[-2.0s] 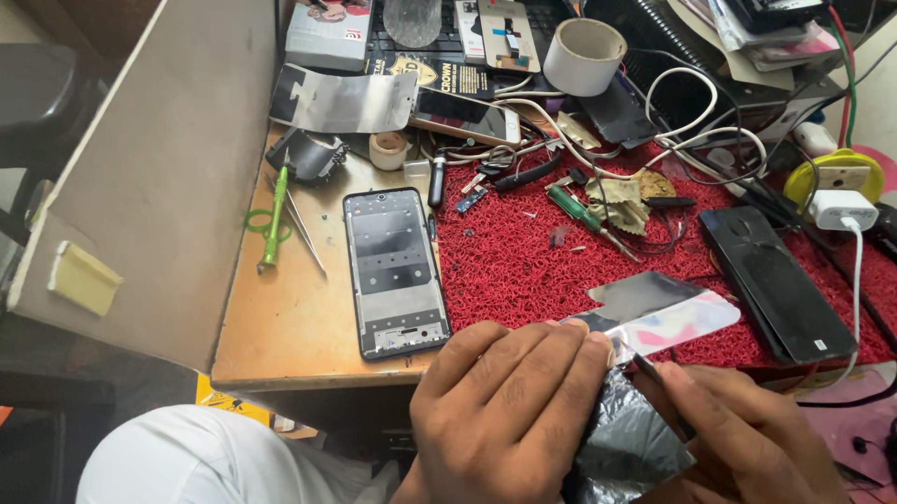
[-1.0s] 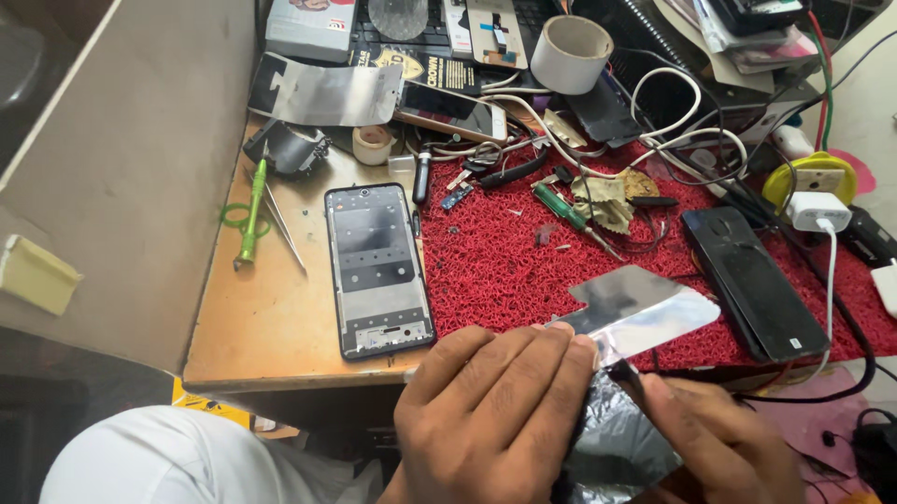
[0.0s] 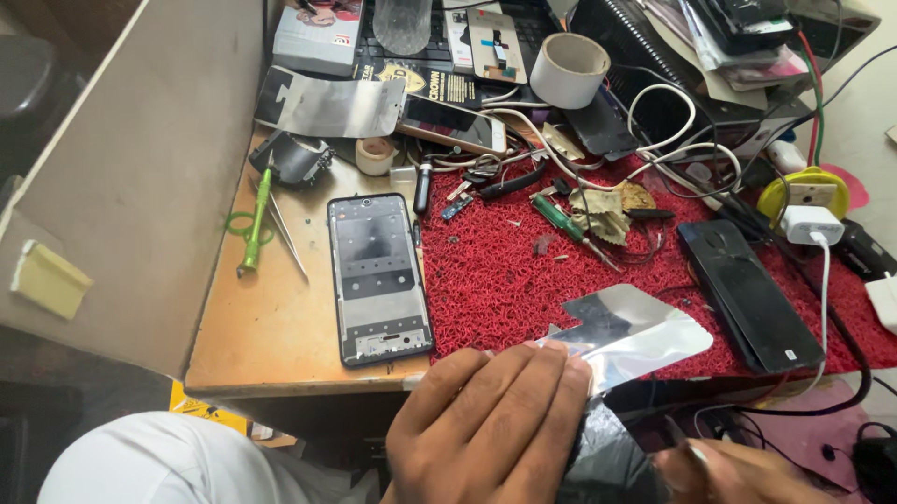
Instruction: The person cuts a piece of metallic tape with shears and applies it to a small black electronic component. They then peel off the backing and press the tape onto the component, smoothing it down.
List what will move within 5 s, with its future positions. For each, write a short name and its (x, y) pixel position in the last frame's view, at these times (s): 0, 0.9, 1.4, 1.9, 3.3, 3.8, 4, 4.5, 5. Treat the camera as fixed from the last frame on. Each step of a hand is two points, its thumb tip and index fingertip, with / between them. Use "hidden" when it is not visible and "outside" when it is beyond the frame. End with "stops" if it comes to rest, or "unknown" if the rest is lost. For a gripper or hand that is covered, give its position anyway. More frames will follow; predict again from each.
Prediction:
black phone component with dark film flap: (600, 451) (623, 467) (569, 445) (559, 440) (573, 455) (585, 472) (584, 471) (610, 488) (604, 487)
shiny silver metallic tape sheet: (628, 336) (650, 341) (670, 360) (678, 373) (665, 367) (690, 389) (683, 385) (698, 388) (698, 388)
steel razor blade: (678, 434) (629, 413) (636, 415) (618, 399) (636, 402) (624, 399) (621, 406) (623, 395) (606, 397)
left hand: (568, 374)/(576, 359) (581, 396)/(592, 374) (563, 439)/(587, 377) (583, 422)/(595, 385) (584, 449)/(583, 379) (607, 468)/(598, 388) (602, 457)/(598, 383) (603, 465)/(610, 387) (616, 466)/(611, 397)
right hand: (680, 479)/(687, 423) (666, 480)/(666, 433) (622, 442)/(674, 438) (607, 419)/(652, 415) (631, 431)/(670, 414) (626, 427)/(669, 418) (622, 434)/(665, 431) (614, 455)/(674, 408) (604, 489)/(626, 419)

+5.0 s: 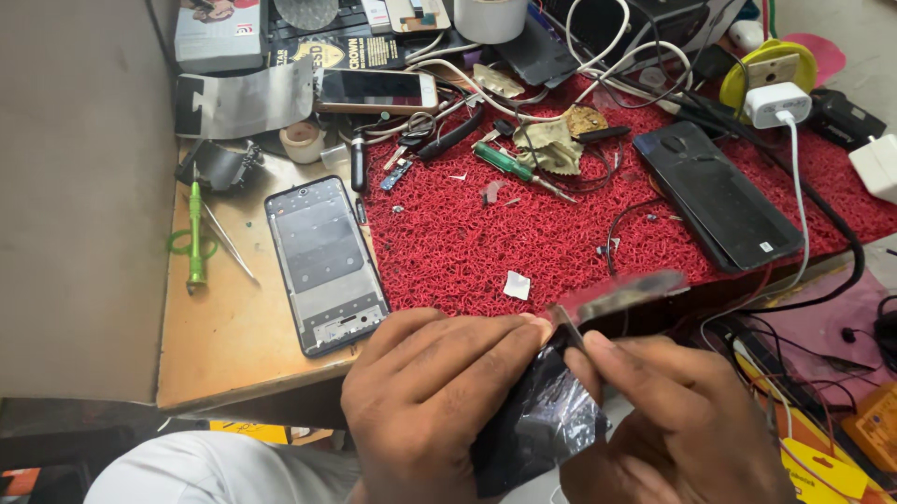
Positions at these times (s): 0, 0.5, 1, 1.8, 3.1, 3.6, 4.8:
black phone component with dark film flap: (538, 414) (535, 408) (548, 409) (541, 400) (517, 299) (518, 307) (505, 320)
shiny silver metallic tape sheet: (619, 297) (621, 309) (656, 331) (639, 344) (587, 284) (578, 280) (571, 295)
steel razor blade: (569, 326) (572, 350) (580, 333) (587, 356) (539, 279) (532, 280) (538, 298)
left hand: (551, 392)/(534, 325) (542, 409)/(533, 337) (533, 415)/(553, 351) (532, 416)/(549, 343) (518, 304)/(531, 285) (511, 315)/(525, 288) (504, 326)/(519, 296)
right hand: (580, 414)/(591, 343) (573, 391)/(606, 359) (590, 368)/(625, 342) (582, 389)/(612, 359) (549, 301)/(559, 285) (545, 304)/(555, 283) (541, 321)/(553, 301)

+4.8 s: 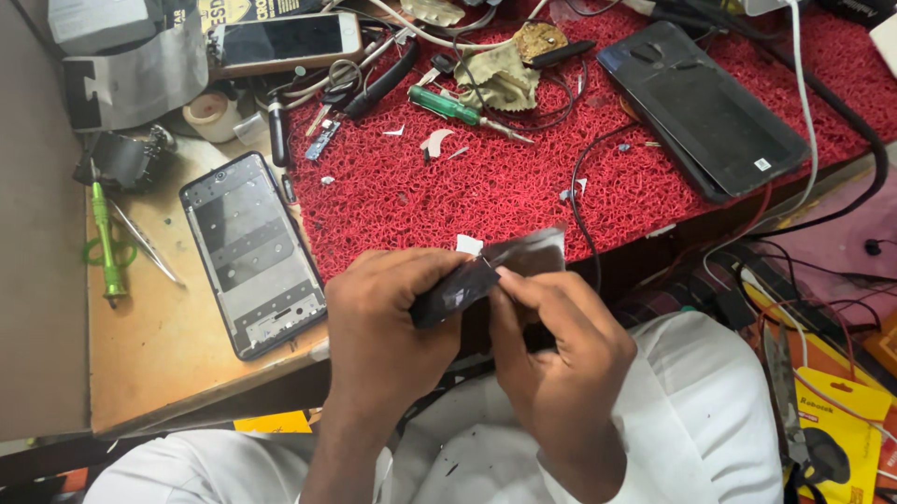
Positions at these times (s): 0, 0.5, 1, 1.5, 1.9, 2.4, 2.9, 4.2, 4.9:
black phone component with dark film flap: (455, 291) (457, 291) (459, 289) (421, 278) (363, 301) (392, 334) (413, 390) (412, 382) (414, 392)
shiny silver metallic tape sheet: (527, 253) (522, 240) (521, 239) hidden hidden hidden (451, 302) (485, 416) (492, 421)
steel razor blade: (489, 262) (479, 250) (487, 255) (517, 277) (504, 281) (473, 271) hidden hidden hidden
left hand: (456, 297)/(466, 262) (454, 299)/(467, 259) (456, 299)/(465, 258) (455, 273)/(449, 260) (423, 309)/(413, 281) (433, 316)/(416, 311) (371, 402)/(410, 363) (361, 373)/(386, 340) (363, 387)/(390, 344)
right hand: (496, 287)/(504, 264) (492, 286)/(499, 260) (492, 290)/(503, 276) (520, 299)/(528, 272) (487, 332)/(503, 279) (490, 305)/(491, 296) (487, 326)/(490, 322) (485, 368)/(488, 372) (487, 371)/(496, 372)

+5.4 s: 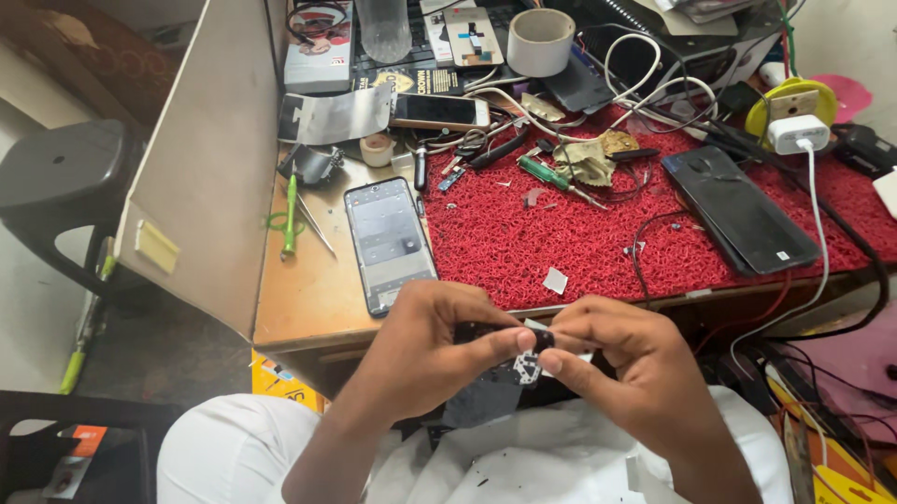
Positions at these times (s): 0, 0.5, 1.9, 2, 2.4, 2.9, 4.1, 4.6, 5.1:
black phone component with dark film flap: (507, 358) (504, 318) (499, 287) (498, 288) (497, 286) (502, 287) (502, 287) (499, 289) (494, 292)
shiny silver metallic tape sheet: (561, 368) (560, 331) (536, 287) (535, 288) (530, 290) (527, 293) stops
steel razor blade: hidden hidden (545, 253) (543, 257) (529, 262) (523, 260) (520, 265) (527, 272) (533, 277)
left hand: (524, 345)/(523, 335) (527, 330)/(520, 315) (515, 283)/(518, 266) (515, 284)/(514, 268) (514, 285)/(513, 268) (514, 286)/(519, 269) (517, 286)/(518, 272) (514, 289)/(517, 273) (510, 288)/(509, 273)
right hand: (547, 360)/(547, 350) (545, 324)/(540, 322) (553, 261)/(554, 242) (550, 268)/(553, 246) (539, 273)/(543, 252) (538, 272)/(540, 251) (538, 275)/(536, 255) (541, 280)/(540, 261) (543, 286)/(542, 270)

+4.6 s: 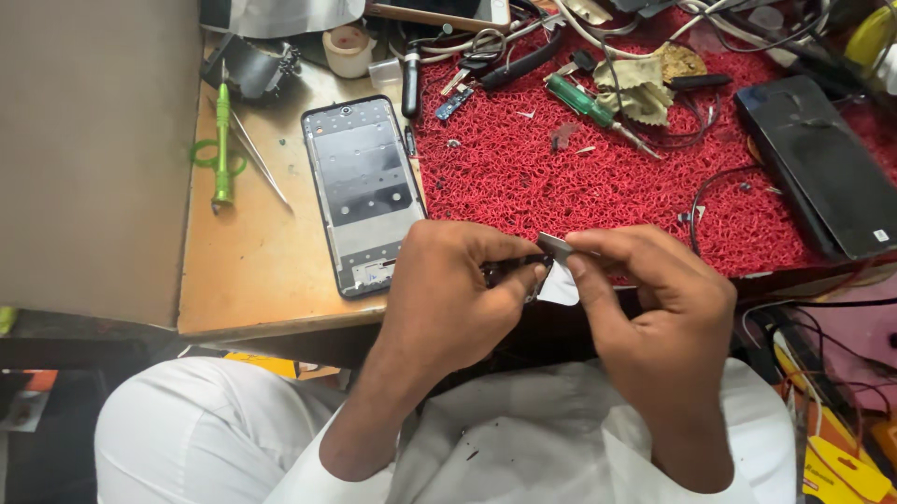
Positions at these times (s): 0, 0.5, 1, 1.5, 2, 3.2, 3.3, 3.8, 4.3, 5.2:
black phone component with dark film flap: (516, 269) (509, 271) (505, 276) (504, 276) (503, 275) (500, 276) (501, 276) (499, 273) (495, 273) (488, 276)
shiny silver metallic tape sheet: (559, 284) (553, 284) (551, 290) (549, 291) (546, 290) (553, 254) (554, 257) (553, 259) stops
steel razor blade: (556, 249) (570, 256) (574, 265) (569, 266) (565, 266) (555, 286) (556, 291) (557, 301) (556, 296) (548, 302)
left hand: (537, 271)/(541, 247) (531, 268)/(530, 246) (531, 271)/(527, 249) (529, 273)/(528, 251) (528, 273)/(527, 249) (525, 273)/(527, 250) (527, 272)/(528, 247) (522, 268)/(526, 245) (519, 275)/(521, 250) (511, 276)/(508, 249)
right hand: (574, 260)/(577, 236) (576, 269)/(578, 248) (575, 280)/(581, 257) (569, 277)/(571, 254) (563, 281)/(562, 258) (554, 294)/(557, 275) (555, 300)/(559, 280) (556, 315)/(564, 295) (555, 305)/(559, 284) (545, 320)/(555, 301)

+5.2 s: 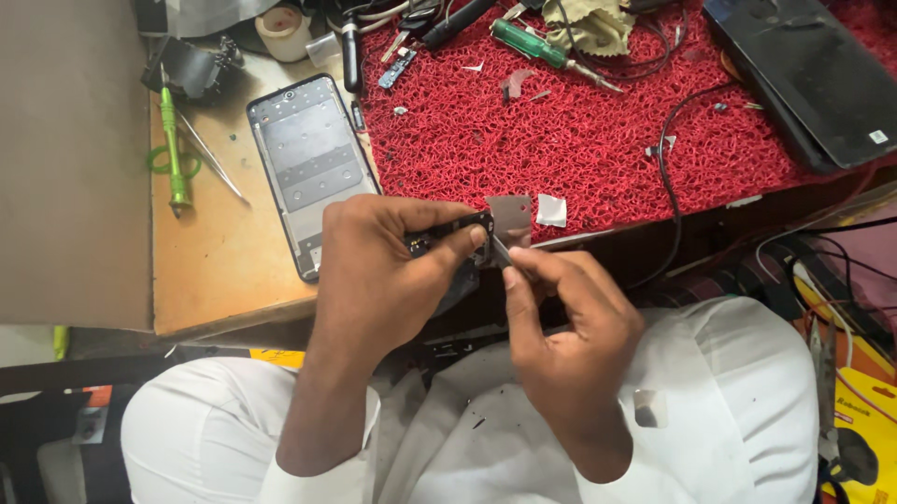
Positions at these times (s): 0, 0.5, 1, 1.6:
black phone component with dark film flap: (451, 238) (421, 271) (428, 420) (512, 349)
shiny silver metallic tape sheet: (510, 216) (482, 301) (430, 455) (517, 394)
steel razor blade: (503, 253) (557, 223) (465, 146) (465, 146)
left hand: (474, 235)/(469, 207) (438, 270)/(433, 243) (447, 487)/outside (431, 446)/(414, 330)
right hand: (515, 274)/(521, 254) (571, 235)/(581, 214) unknown

